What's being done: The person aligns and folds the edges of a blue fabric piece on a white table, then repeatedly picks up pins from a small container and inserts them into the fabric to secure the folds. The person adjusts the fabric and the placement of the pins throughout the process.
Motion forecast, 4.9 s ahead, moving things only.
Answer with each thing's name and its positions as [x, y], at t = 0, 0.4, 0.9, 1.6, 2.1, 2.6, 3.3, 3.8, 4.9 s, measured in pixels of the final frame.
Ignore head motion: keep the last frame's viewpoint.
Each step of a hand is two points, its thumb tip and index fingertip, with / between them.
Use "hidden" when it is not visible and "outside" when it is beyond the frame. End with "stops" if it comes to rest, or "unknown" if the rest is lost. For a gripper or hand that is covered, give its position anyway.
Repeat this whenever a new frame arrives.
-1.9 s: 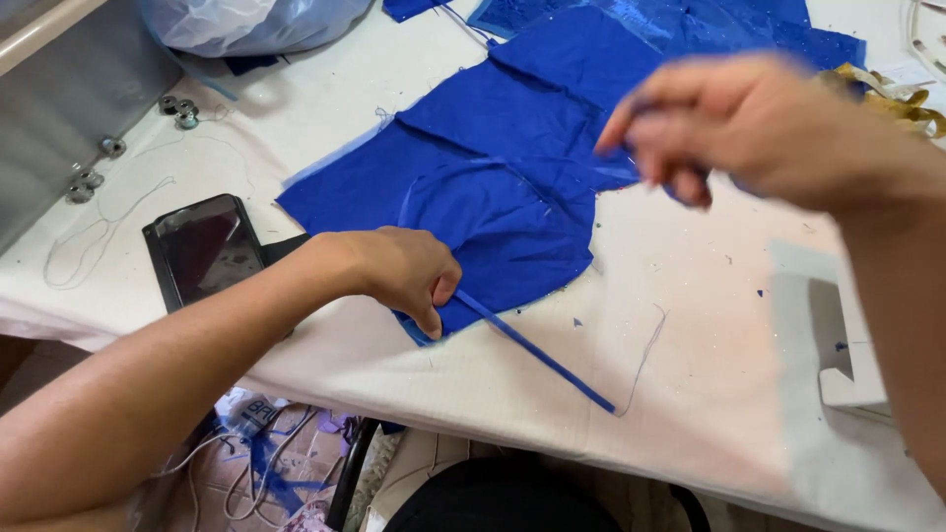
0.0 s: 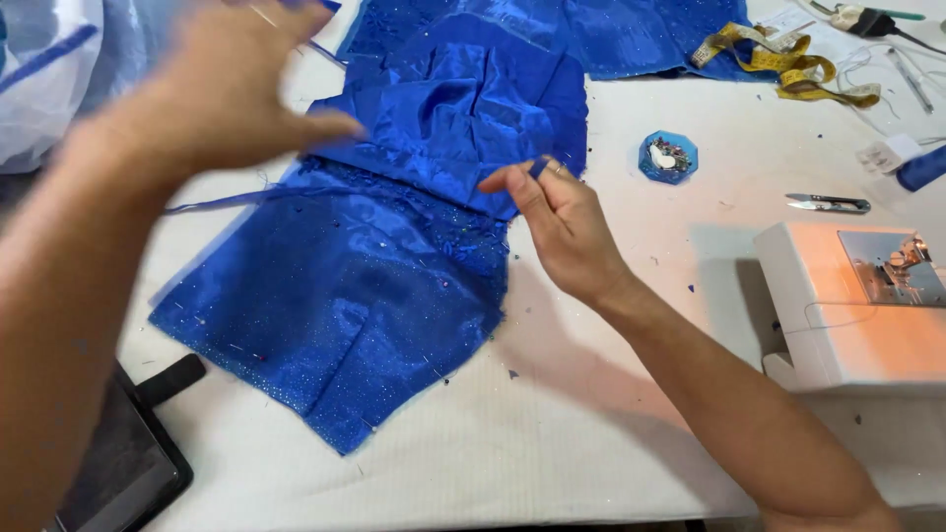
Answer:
blue satin bodice fabric piece: hidden [412, 219] [412, 219] [412, 219] [412, 219] [404, 198] stops
long thin blue fabric strap: [288, 192] [255, 195] [202, 181] [260, 187] [252, 193] [249, 184] [259, 169] stops
right hand: [514, 173]/[482, 183] [527, 250]/[519, 242] [487, 296]/[488, 296] [496, 264]/[493, 265] [495, 248]/[487, 247] [460, 252]/[458, 247] [454, 244]/[459, 259] [456, 266]/[463, 260] [456, 239]/[470, 236]

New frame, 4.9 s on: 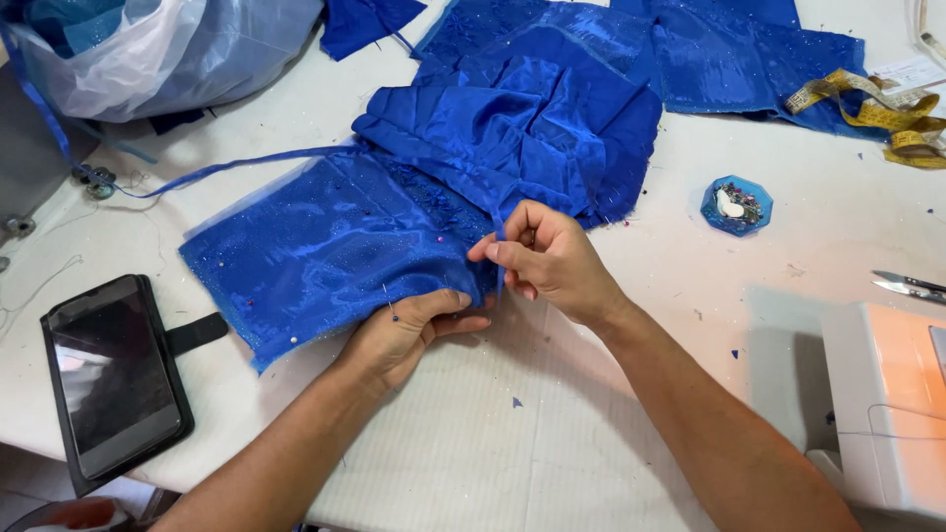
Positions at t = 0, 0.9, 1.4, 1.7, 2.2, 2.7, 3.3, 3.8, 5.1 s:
long thin blue fabric strap: [296, 152] [292, 154] [298, 153] [299, 153] [300, 153] [301, 153] [299, 152] [317, 151] [296, 154]
right hand: [482, 251]/[496, 250] [487, 267]/[477, 251] [471, 281]/[471, 270] [476, 281]/[473, 270] [479, 281]/[475, 273] [475, 282]/[472, 276] [475, 282]/[471, 278] [526, 242]/[521, 225] [706, 218]/[709, 217]

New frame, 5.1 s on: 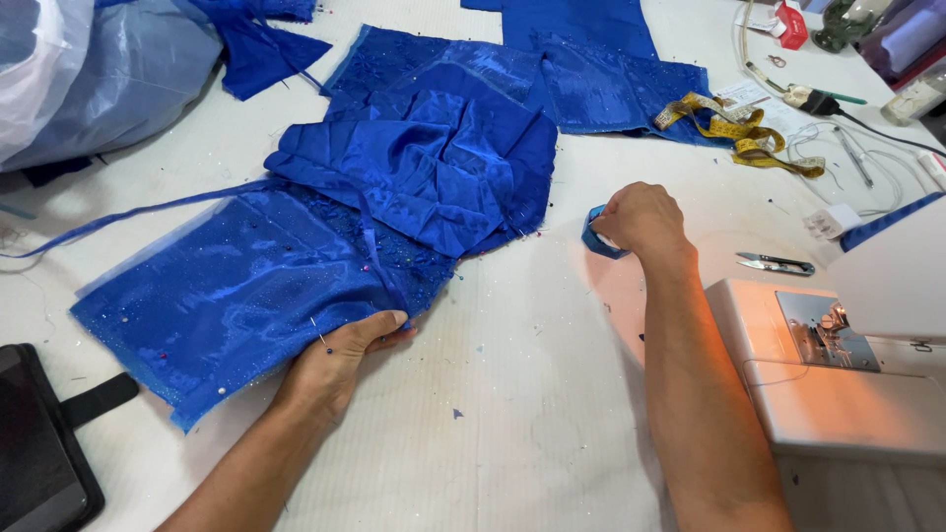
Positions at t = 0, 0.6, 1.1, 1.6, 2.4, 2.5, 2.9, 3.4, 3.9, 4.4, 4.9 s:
long thin blue fabric strap: [207, 195] [204, 196] [191, 201] [169, 204] [178, 205] stops
ball-head sewing pin: hidden [609, 205] [566, 168] [419, 317] [413, 325] [411, 325] [403, 335] [403, 347] [406, 335] [410, 329] [408, 341]
right hand: [605, 223]/[608, 222] [611, 206]/[611, 208] [564, 189]/[562, 163] [427, 319]/[425, 306] [419, 326]/[419, 327] [415, 328]/[417, 330] [406, 348]/[412, 344] [405, 357]/[414, 351] [412, 346]/[423, 342] [405, 344]/[420, 355] [400, 357]/[418, 361]

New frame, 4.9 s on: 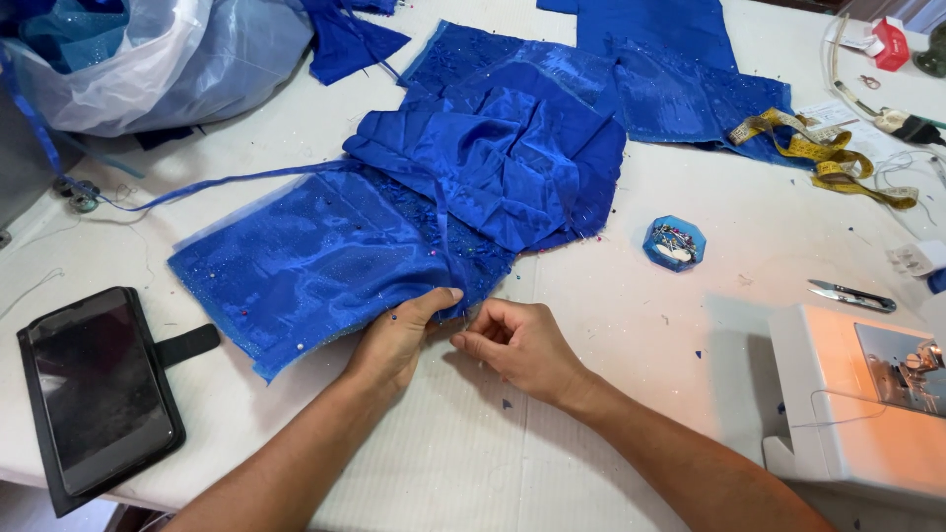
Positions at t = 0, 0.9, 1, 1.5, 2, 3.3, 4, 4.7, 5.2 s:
blue satin bodice fabric piece: [429, 199] [426, 199] [428, 198] [428, 198] [429, 202] [424, 202] [466, 223] [441, 232] [452, 228]
long thin blue fabric strap: [287, 170] [285, 169] [285, 168] [283, 168] [281, 166] [318, 165] [246, 176] stops
left hand: [475, 288]/[466, 288] [466, 291]/[461, 287] [466, 290]/[460, 286] [462, 285]/[461, 287] [463, 297]/[466, 293] [266, 147]/[298, 130] [553, 154]/[562, 160] [412, 357]/[413, 349] [403, 366]/[423, 366]
right hand: [454, 339]/[470, 346] [458, 330]/[474, 342] [459, 328]/[474, 340] [462, 318]/[471, 332] [467, 336]/[490, 328] [459, 390]/[465, 325] [467, 389]/[471, 325] [515, 316]/[517, 293] [567, 232]/[608, 203]

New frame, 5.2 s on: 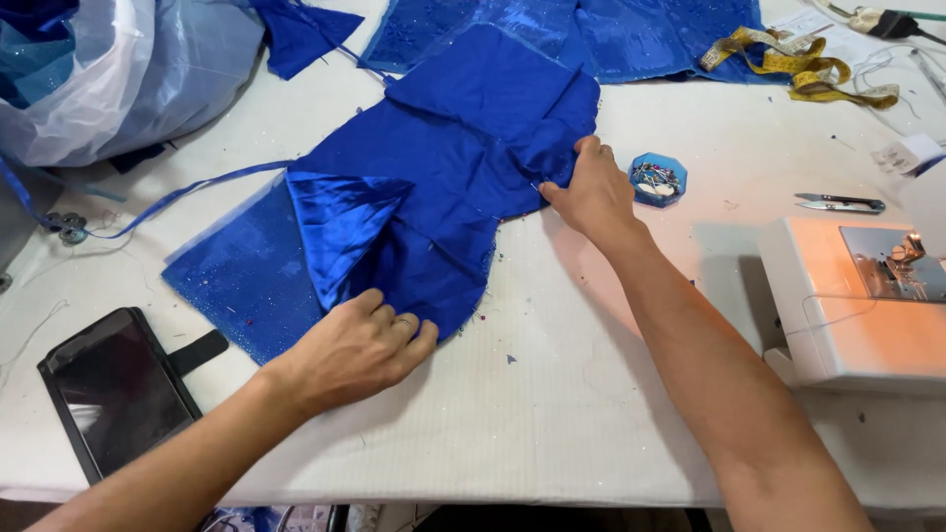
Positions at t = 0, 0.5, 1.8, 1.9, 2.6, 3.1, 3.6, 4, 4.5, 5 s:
blue satin bodice fabric piece: [429, 199] [424, 200] [416, 305] [411, 310] [411, 307] [414, 303] stops
left hand: [405, 340]/[424, 337] [390, 397]/[397, 346] [275, 461]/[282, 441] [312, 463]/[315, 443] [351, 446]/[351, 451] [357, 460]/[366, 451] [361, 441]/[374, 439] [366, 426]/[374, 421] [372, 448]/[394, 427] [459, 448]/[447, 378]
right hand: [547, 187]/[583, 151] [545, 157]/[591, 145] [612, 363]/[642, 366] [587, 371]/[613, 358] [416, 443]/[398, 425] [412, 449]/[402, 433] [405, 450]/[402, 433] [403, 448]/[408, 437] [511, 366]/[491, 366] [674, 295]/[647, 279]

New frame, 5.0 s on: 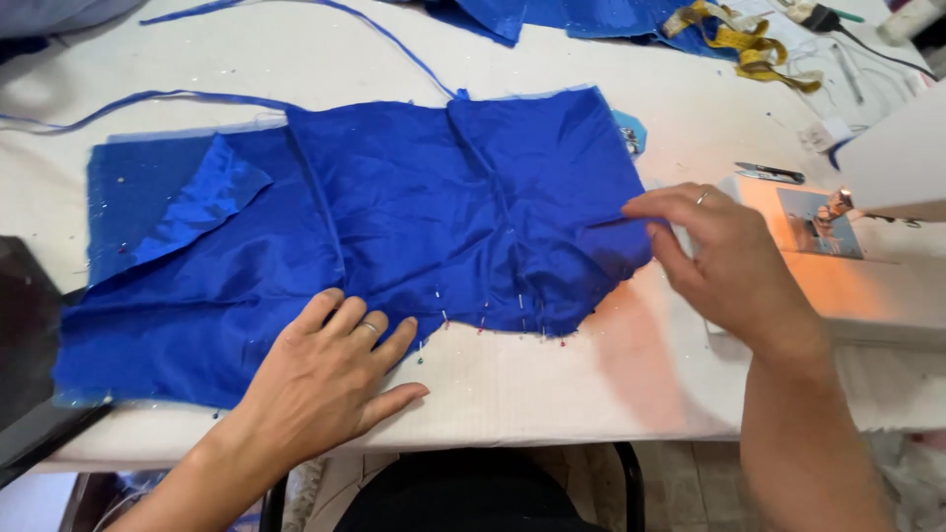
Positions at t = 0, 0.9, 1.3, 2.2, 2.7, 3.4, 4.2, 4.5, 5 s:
small blue pin container: [630, 134] [630, 134] [639, 132] [441, 199] stops
ball-head sewing pin: hidden hidden hidden hidden hidden [420, 177] [431, 307] [411, 334] [410, 340]
left hand: [426, 393]/[413, 323] [406, 364]/[413, 323] [398, 356]/[413, 322] [389, 352]/[410, 325] [388, 354]/[406, 326] [378, 350]/[404, 335] [380, 342]/[400, 338] [370, 329]/[392, 330] [370, 348]/[393, 354]
right hand: [647, 237]/[621, 222] [682, 151]/[666, 152] [662, 129]/[671, 123] [457, 202]/[443, 201] [465, 189]/[450, 189] [424, 178]/[424, 175] [451, 303]/[429, 302] [436, 335]/[421, 334] [433, 341]/[417, 336]

